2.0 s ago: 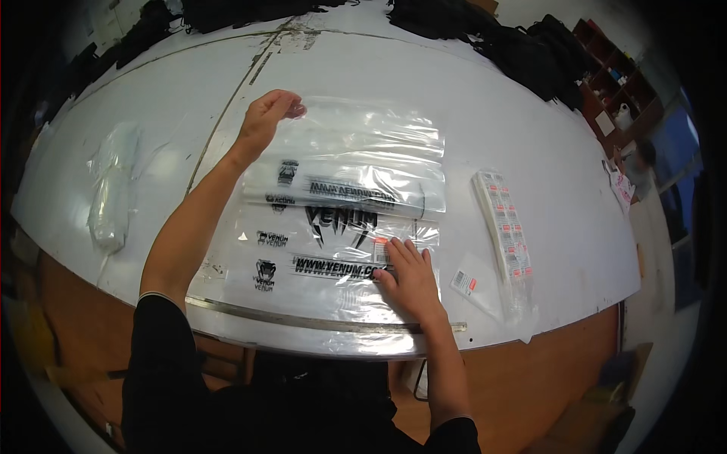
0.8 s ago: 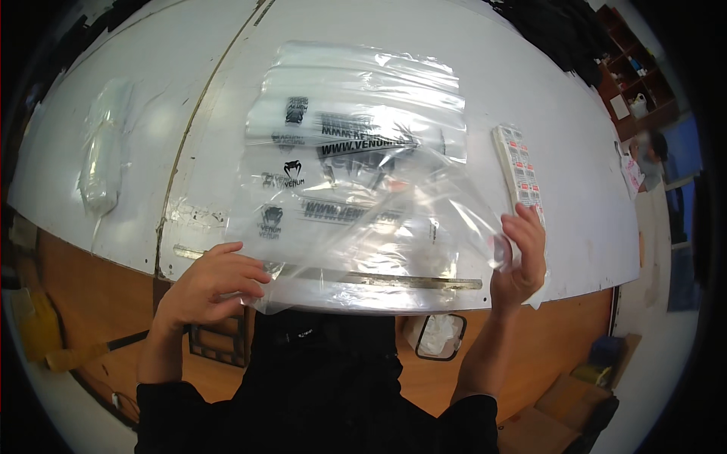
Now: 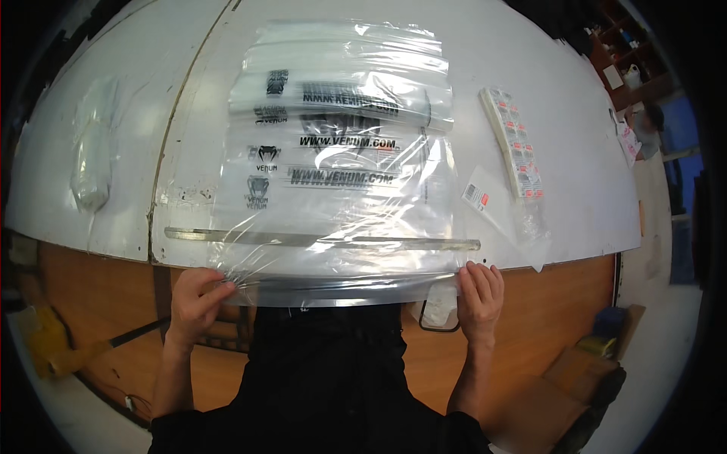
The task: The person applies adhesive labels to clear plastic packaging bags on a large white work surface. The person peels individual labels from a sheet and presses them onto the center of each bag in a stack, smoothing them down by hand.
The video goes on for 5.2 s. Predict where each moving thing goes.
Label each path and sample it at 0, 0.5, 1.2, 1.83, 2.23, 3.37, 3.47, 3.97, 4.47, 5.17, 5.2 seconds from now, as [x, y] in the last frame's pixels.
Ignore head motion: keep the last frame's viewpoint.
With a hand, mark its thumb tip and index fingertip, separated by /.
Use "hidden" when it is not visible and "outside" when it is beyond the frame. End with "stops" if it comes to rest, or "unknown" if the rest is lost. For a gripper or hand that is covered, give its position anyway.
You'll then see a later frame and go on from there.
long metal ruler: [323, 242] [323, 242] [323, 242] [323, 242] [321, 240] [321, 241] [321, 241] [322, 257] [323, 260] [327, 317] [326, 322]
left hand: [220, 291]/[230, 280] [229, 297]/[234, 290] [229, 260]/[218, 226] [217, 261]/[210, 224] [229, 258]/[230, 228] [225, 249]/[231, 222] [225, 250]/[231, 221] [229, 255]/[229, 222] [232, 266]/[232, 236] [226, 281]/[223, 256] [226, 279]/[223, 256]
right hand: [462, 278]/[463, 268] [461, 284]/[461, 271] [468, 284]/[463, 267] [468, 248]/[466, 232] [468, 246]/[466, 228] [469, 268]/[469, 246] [469, 269]/[469, 246] [471, 267]/[473, 249] [477, 264]/[470, 246] [475, 291]/[471, 289] [476, 291]/[472, 290]

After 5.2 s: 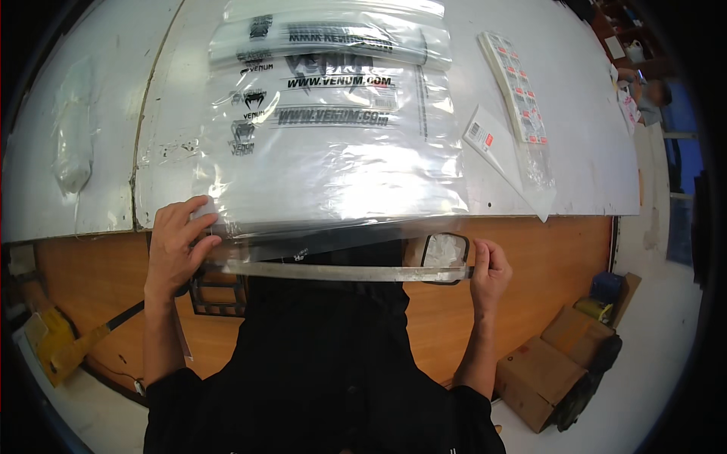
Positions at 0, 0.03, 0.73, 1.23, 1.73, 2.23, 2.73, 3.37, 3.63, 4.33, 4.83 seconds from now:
long metal ruler: [324, 272] [323, 278] [317, 205] [324, 192] [357, 192] stops
white and red barcode label: [479, 135] [479, 135] [479, 135] [479, 135] [479, 135] [475, 140] [477, 147] hidden hidden [488, 215] hidden
white label backing sheet: [507, 161] [507, 161] [507, 161] [507, 161] [507, 161] [503, 157] [498, 163] [495, 176] [499, 203] [486, 230] [487, 232]
left hand: [215, 241]/[210, 214] [214, 239]/[209, 214] [215, 222]/[216, 196] [204, 204]/[205, 181] [200, 198]/[204, 173] [419, 144]/[427, 125] [467, 151]/[472, 135] [481, 173]/[487, 160] [486, 188]/[496, 183] [481, 215]/[490, 210] [495, 204]/[494, 202]
right hand: [479, 241]/[475, 239] [480, 240]/[475, 239] [499, 174]/[493, 172] [474, 169]/[476, 167] [489, 177]/[499, 164] [480, 163]/[490, 147] [483, 169]/[503, 150] [482, 186]/[500, 181] [495, 211]/[521, 203] [484, 228]/[476, 214] [497, 219]/[487, 209]

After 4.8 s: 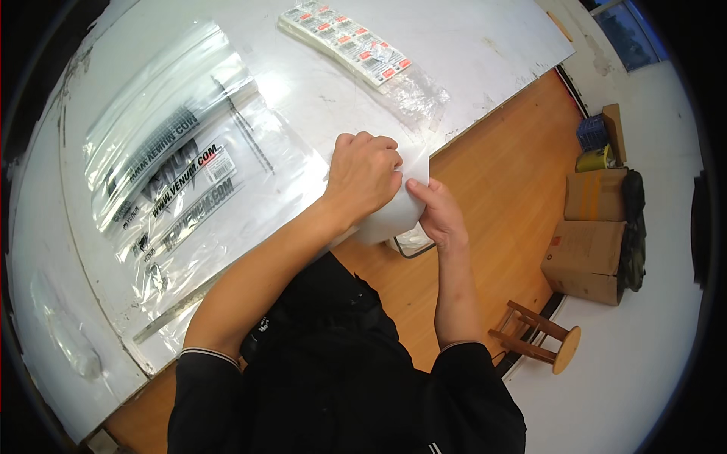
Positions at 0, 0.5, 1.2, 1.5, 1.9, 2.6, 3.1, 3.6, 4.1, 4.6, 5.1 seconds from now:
white and red barcode label: hidden hidden hidden [385, 140] [312, 117] [289, 158] [290, 150] [291, 184] [280, 227] [242, 266] [188, 243]
white label backing sheet: [400, 202] [408, 185] [406, 185] [409, 177] [397, 165] [378, 139] [373, 118] [377, 114] [386, 114] stops
left hand: [394, 167]/[394, 165] [396, 165]/[392, 165] [391, 156]/[388, 159] [368, 127]/[366, 135] [295, 105]/[295, 107] [268, 154]/[272, 151] [268, 148]/[273, 144] [266, 180]/[272, 175] [256, 228]/[262, 220] [234, 254]/[248, 226] [185, 246]/[178, 219]
right hand: [411, 177]/[397, 172] [411, 163]/[400, 168] [413, 163]/[403, 165] [414, 158]/[422, 146] [408, 145]/[428, 124] [387, 120]/[391, 100] [366, 127]/[367, 109] [367, 123]/[373, 101] [312, 228]/[301, 207] [273, 251]/[257, 249] [251, 215]/[228, 186]

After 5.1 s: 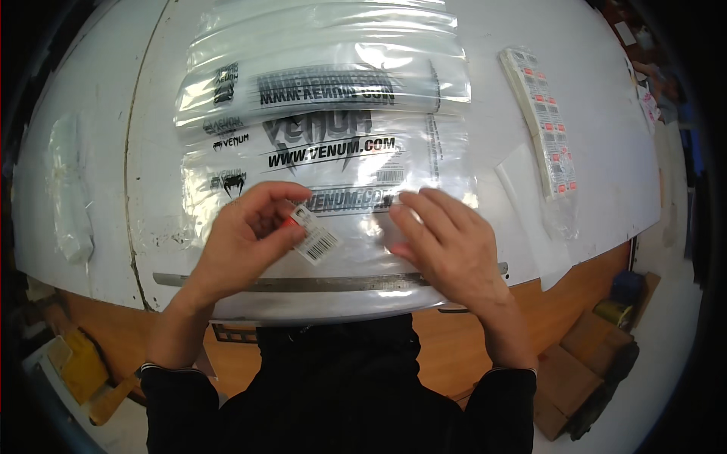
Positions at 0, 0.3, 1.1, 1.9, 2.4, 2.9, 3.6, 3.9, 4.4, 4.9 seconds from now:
white and red barcode label: [310, 235] [267, 216] [207, 209] [215, 219] [211, 220] [281, 196] [379, 143] [388, 121] [386, 114] [387, 108]
left hand: [299, 231]/[306, 193] [252, 211]/[255, 177] [195, 204]/[193, 179] [203, 213]/[202, 189] [201, 215]/[201, 192] [272, 189]/[278, 166] [373, 138]/[380, 120] [391, 119]/[391, 100] [392, 112]/[389, 89] [392, 115]/[394, 85]
right hand: [396, 245]/[398, 206] [396, 234]/[399, 196] [423, 171]/[419, 149] [405, 149]/[406, 141] [408, 153]/[402, 132] [410, 147]/[409, 125] [422, 107]/[409, 76] [422, 99]/[412, 69] [417, 108]/[409, 77] [415, 162]/[409, 143]

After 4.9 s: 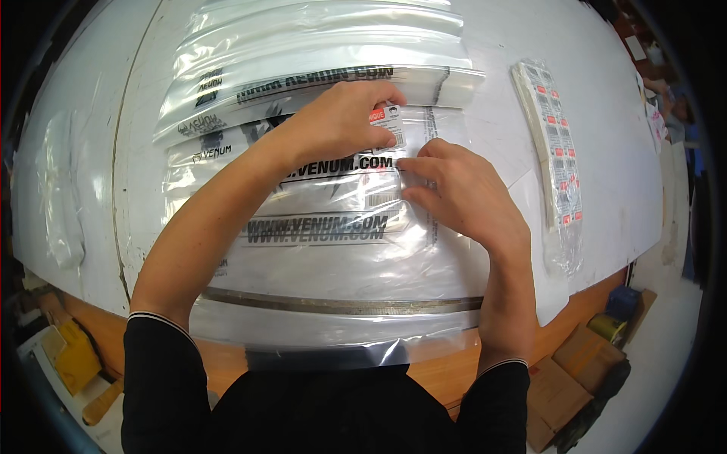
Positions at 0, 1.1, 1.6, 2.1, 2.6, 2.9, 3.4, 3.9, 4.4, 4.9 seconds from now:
white and red barcode label: [387, 126] [391, 129] [393, 130] [393, 127] [382, 133] [381, 141] [372, 141] stops
left hand: [392, 135]/[396, 100] [390, 137]/[408, 101] [388, 133]/[410, 100] [386, 134]/[401, 101] [350, 175]/[363, 138] [253, 203]/[252, 161] [227, 195]/[210, 153] [218, 136]/[198, 94] [234, 115]/[232, 70] [260, 114]/[285, 70]
right hand: [414, 188]/[409, 166] [418, 193]/[406, 167] [417, 190]/[402, 150] [404, 187]/[401, 143] [408, 180]/[400, 135] [410, 170]/[404, 132] [401, 198]/[400, 148] [392, 112]/[395, 68] [356, 158]/[352, 102] [323, 228]/[314, 169]

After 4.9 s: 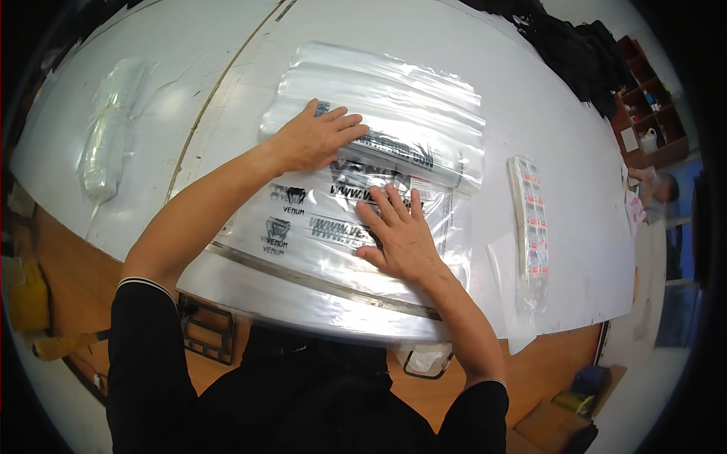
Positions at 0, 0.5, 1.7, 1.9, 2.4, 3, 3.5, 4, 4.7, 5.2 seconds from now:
left hand: [331, 150]/[363, 125] [333, 135]/[363, 117] [255, 324]/[264, 290] [249, 311]/[260, 287] [250, 309]/[259, 289] [212, 287]/[228, 277] [229, 293]/[235, 297] [223, 293]/[231, 298] [260, 99]/[256, 97] [342, 88]/[329, 78]
right hand: [359, 245]/[365, 201] [407, 251]/[424, 208] [405, 352]/[416, 319] [414, 338]/[420, 319] [425, 334]/[424, 323] [452, 330]/[441, 318] [428, 338]/[426, 336] [429, 341]/[425, 340] [452, 265]/[457, 262] [456, 271]/[460, 270]

